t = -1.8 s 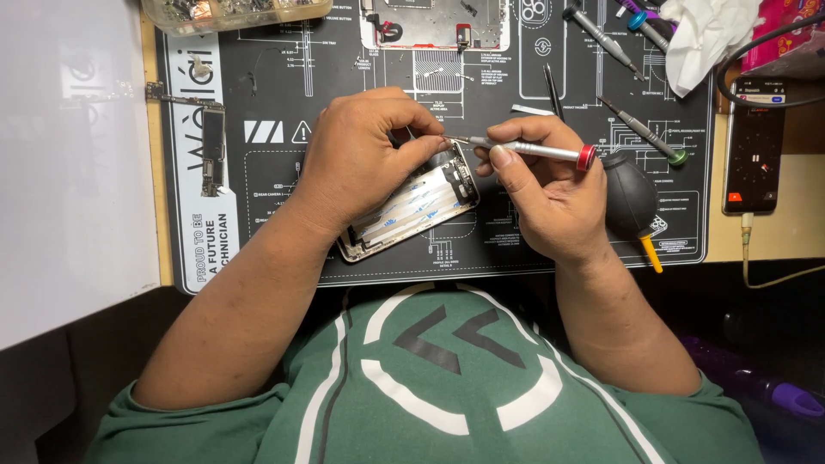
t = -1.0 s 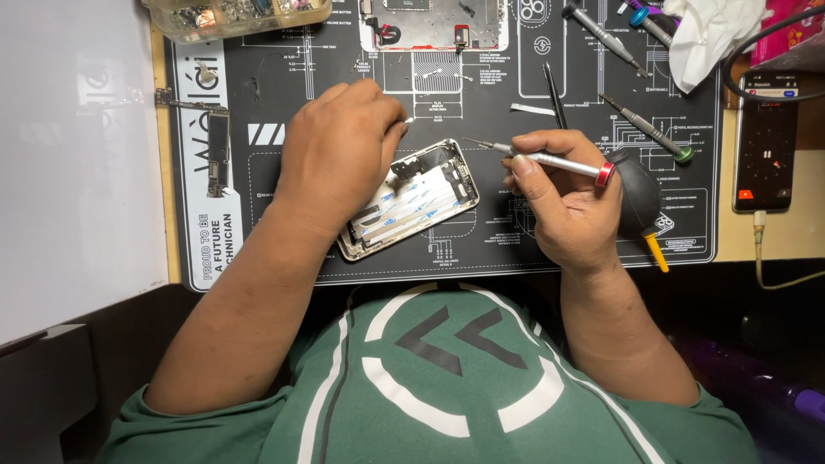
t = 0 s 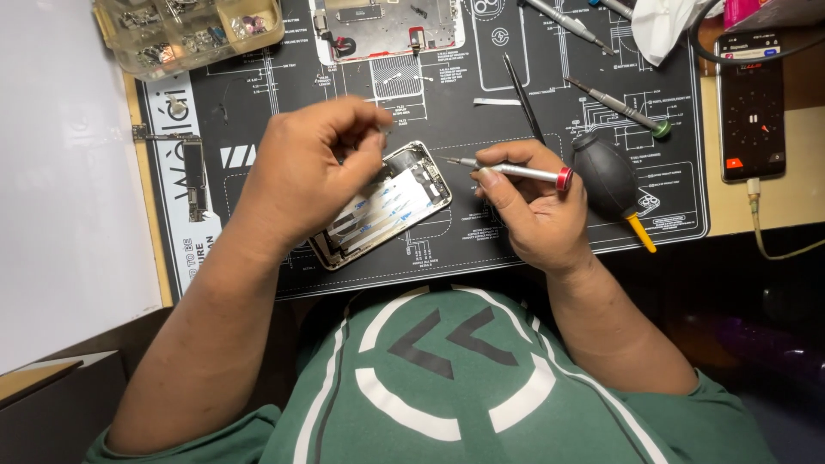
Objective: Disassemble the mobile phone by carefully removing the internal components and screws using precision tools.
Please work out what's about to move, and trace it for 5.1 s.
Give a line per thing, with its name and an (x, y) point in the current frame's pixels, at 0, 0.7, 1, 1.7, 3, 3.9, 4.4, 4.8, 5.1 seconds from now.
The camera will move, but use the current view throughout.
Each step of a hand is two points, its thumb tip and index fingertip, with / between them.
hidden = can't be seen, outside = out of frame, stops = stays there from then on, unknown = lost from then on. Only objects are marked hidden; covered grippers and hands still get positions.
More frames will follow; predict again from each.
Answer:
silver precision screwdriver with red cap: (513, 170) (512, 172) (512, 171) (514, 173) (517, 177) (466, 203) (463, 201) (462, 197) (472, 192)
tiny silver metal bracket: (385, 129) (398, 141) (402, 146) (412, 148) (408, 147) (409, 142) stops
left hand: (378, 138)/(393, 128) (370, 155)/(378, 119) (380, 164)/(392, 151) (389, 162)/(399, 154) (390, 150)/(389, 147) (390, 152)/(392, 150) (389, 152)/(391, 148) (393, 142)/(391, 141) (399, 141)/(390, 144)
right hand: (486, 173)/(483, 159) (486, 175)/(482, 161) (486, 175)/(483, 161) (487, 172)/(483, 160) (488, 177)/(487, 166) (457, 201)/(452, 188) (456, 198)/(448, 187) (457, 195)/(450, 183) (466, 193)/(461, 177)

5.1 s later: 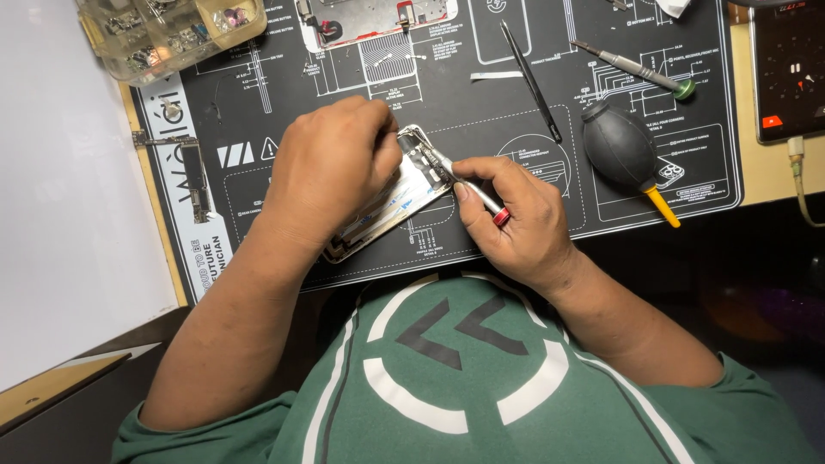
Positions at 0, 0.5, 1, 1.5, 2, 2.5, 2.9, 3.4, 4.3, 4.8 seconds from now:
silver precision screwdriver with red cap: (469, 184) (477, 177) (478, 177) (481, 177) (481, 177) (480, 176) (464, 190) (452, 184) (439, 176) (438, 172)
left hand: (393, 134)/(384, 138) (378, 129)/(381, 123) (384, 152)/(392, 143) (382, 151)/(394, 119) (379, 131)/(390, 122) (382, 141)/(387, 118) (367, 140)/(387, 121) (372, 146)/(386, 121) (379, 141)/(389, 125) (387, 140)/(402, 118)
right hand: (463, 185)/(457, 169) (476, 183)/(470, 169) (478, 181)/(472, 168) (479, 182)/(473, 166) (481, 181)/(475, 167) (476, 180)/(470, 166) (457, 195)/(451, 178) (447, 191)/(440, 175) (442, 192)/(437, 173) (439, 182)/(443, 166)

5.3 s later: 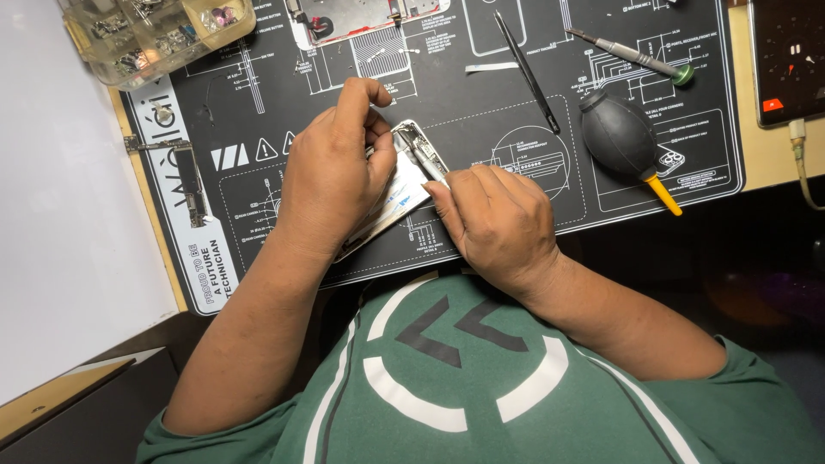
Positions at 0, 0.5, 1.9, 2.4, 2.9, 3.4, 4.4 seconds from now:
silver precision screwdriver with red cap: (437, 173) (437, 169) (432, 166) (431, 167) (435, 168) (425, 159) (425, 158)
left hand: (378, 137)/(383, 108) (378, 138)/(383, 107) (366, 120)/(372, 83) stops
right hand: (429, 183)/(459, 200) (425, 182)/(457, 199) (428, 169)/(457, 191) (431, 172)/(448, 178) (418, 176)/(446, 166) (437, 166)/(434, 163) (430, 168)/(437, 173)

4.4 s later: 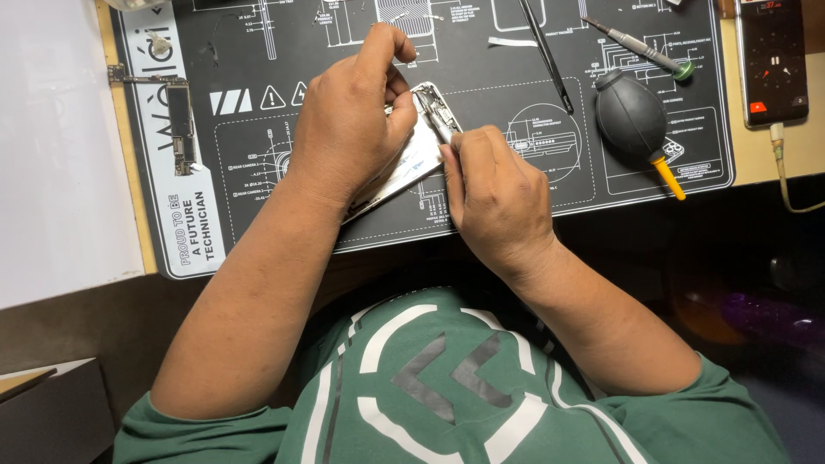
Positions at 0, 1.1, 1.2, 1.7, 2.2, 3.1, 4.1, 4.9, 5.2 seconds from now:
right hand: (450, 146)/(456, 152) (451, 138)/(471, 162) (452, 140)/(473, 165) (453, 134)/(465, 149) (449, 142)/(454, 146) (449, 137)/(458, 149) (453, 132)/(465, 154) (449, 138)/(460, 133) (452, 137)/(459, 134)

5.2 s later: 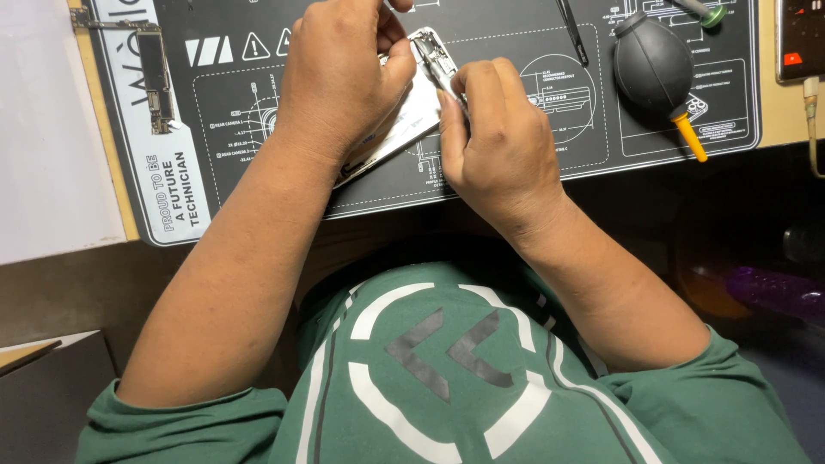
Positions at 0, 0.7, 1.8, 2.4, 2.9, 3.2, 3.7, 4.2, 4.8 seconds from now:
silver precision screwdriver with red cap: (447, 88) (443, 76) (461, 87) (451, 79) (460, 76) (503, 74) (580, 27) outside outside
left hand: (388, 45)/(398, 13) (387, 42)/(399, 16) (389, 46)/(400, 4) (378, 45)/(401, 7) (379, 32)/outside (370, 8)/outside (359, 9)/outside outside outside
right hand: (449, 95)/(457, 92) (451, 88)/(455, 92) (460, 90)/(459, 91) (457, 91)/(460, 90) (459, 80)/(461, 82) (495, 84)/(506, 70) (559, 22)/(555, 17) outside outside

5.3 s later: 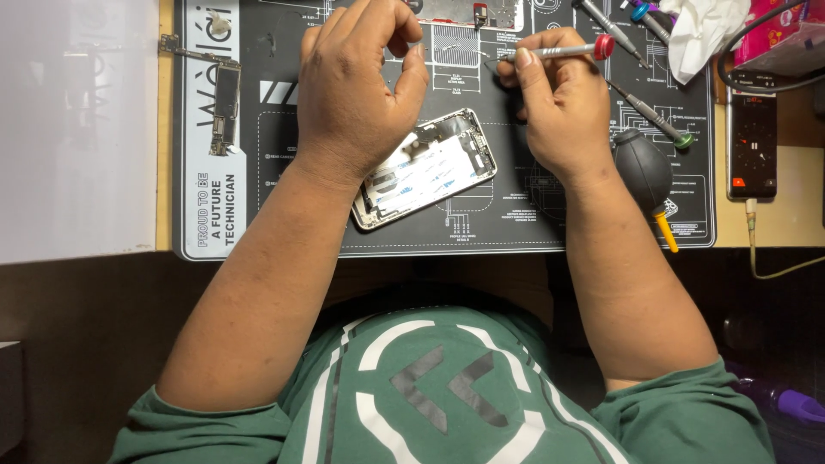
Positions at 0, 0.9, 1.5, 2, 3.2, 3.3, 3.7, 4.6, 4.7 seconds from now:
silver precision screwdriver with red cap: (556, 52) (557, 75) (553, 79) (555, 79) (557, 140) (549, 149) (513, 157) (484, 166) (485, 167)
left hand: (407, 56)/(411, 50) (467, 92)/(454, 99) (464, 94)/(453, 102) (465, 96)/(453, 105) (439, 108)/(431, 113) (450, 125)/(433, 123) (437, 121)/(436, 122) stops
right hand: (523, 53)/(522, 54) (522, 78)/(515, 70) (521, 83)/(509, 77) (522, 85)/(512, 75) (530, 136)/(524, 111) (545, 156)/(522, 119) (511, 163)/(513, 155) (492, 178)/(489, 159) (493, 178)/(488, 159)

